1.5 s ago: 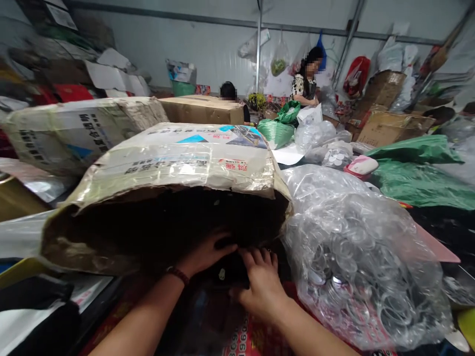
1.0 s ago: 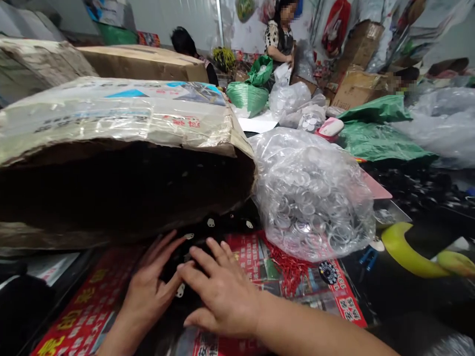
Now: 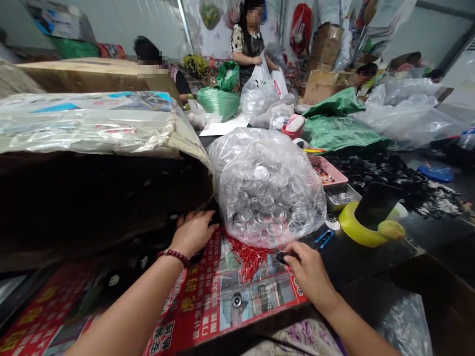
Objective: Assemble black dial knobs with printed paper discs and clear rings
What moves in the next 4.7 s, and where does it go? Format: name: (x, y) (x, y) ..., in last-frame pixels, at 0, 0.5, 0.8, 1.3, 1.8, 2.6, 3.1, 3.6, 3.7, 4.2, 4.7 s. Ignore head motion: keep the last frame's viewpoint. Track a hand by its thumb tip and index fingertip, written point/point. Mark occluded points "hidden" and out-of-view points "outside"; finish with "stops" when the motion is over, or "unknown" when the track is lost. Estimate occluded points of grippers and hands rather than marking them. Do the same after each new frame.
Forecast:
black dial knob: hidden (213, 292) (209, 289) (210, 305) (208, 313) (208, 317) (198, 312) (198, 302) (195, 305) (211, 300) (211, 302)
printed paper dial disc: (284, 258) (276, 270) (244, 298) (204, 316) (201, 325) (201, 325) (192, 315) (190, 307) (186, 310) (201, 304) (201, 305)
left hand: (218, 222)/(218, 212) (210, 301)/(214, 262) (194, 288)/(198, 292) (203, 301)/(209, 296) (208, 310)/(208, 300) (206, 320)/(204, 305) (196, 308)/(202, 306) (196, 301)/(205, 303) (195, 300)/(204, 302) (214, 304)/(214, 283) (213, 303)/(216, 287)
right hand: (291, 256)/(287, 258) (276, 269)/(275, 260) (248, 285)/(249, 281) (213, 297)/(215, 305) (212, 301)/(219, 304) (207, 314)/(214, 326) (266, 258)/(261, 265) (210, 325)/(218, 320) (209, 323)/(216, 325) (219, 300)/(209, 313) (212, 305)/(220, 280)

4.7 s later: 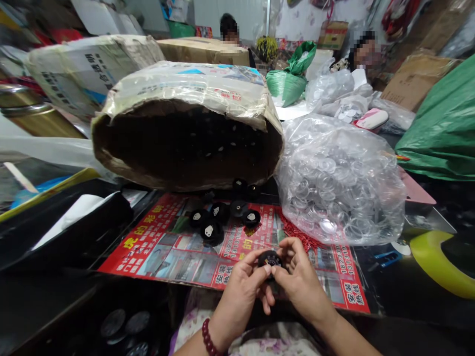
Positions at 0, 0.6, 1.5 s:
right hand: (272, 266)/(280, 249) (276, 263)/(271, 265) (348, 234)/(347, 242)

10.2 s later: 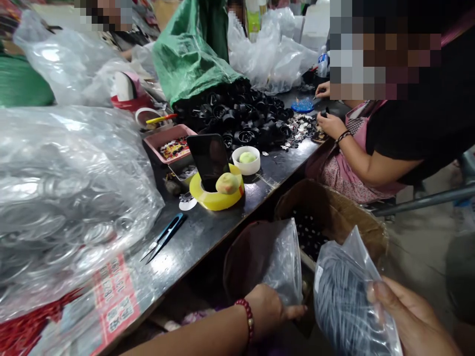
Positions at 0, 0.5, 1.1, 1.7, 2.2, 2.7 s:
plastic bag of gray pieces: (350, 299) (338, 302) hidden hidden hidden hidden
clear zip bag: (276, 262) (244, 255) (243, 269) (240, 269) (244, 257) (242, 264)
left hand: (280, 320)/(307, 309) (227, 289)/(225, 282) (199, 303)/(202, 292) (227, 315)/(230, 313) (235, 304)/(239, 308) (235, 322)/(232, 326)
right hand: (372, 286)/(371, 304) (350, 274)/(348, 294) (269, 244)/(271, 258) (262, 249)/(264, 263) (242, 282)/(251, 297) unknown

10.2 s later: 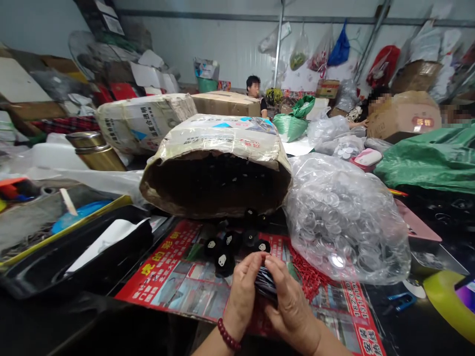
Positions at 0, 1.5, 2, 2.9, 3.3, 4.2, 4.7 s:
black dial knob: (262, 248) (262, 248) (262, 248) (258, 267) (248, 275) (251, 287) (240, 285)
stack of printed paper discs: (266, 282) (272, 283) (292, 268) (265, 240) (268, 247) (272, 249) (272, 249)
left hand: (262, 251)/(272, 254) (264, 264)/(268, 251) (262, 258)/(260, 246) (256, 265)/(252, 269) (249, 268)/(242, 278) (249, 274)/(248, 276) (234, 272)/(239, 277)
right hand: (274, 298)/(265, 261) (271, 290)/(266, 256) (284, 278)/(285, 252) (268, 260)/(263, 219) (272, 248)/(267, 223) (280, 274)/(279, 269) (287, 259)/(286, 263)

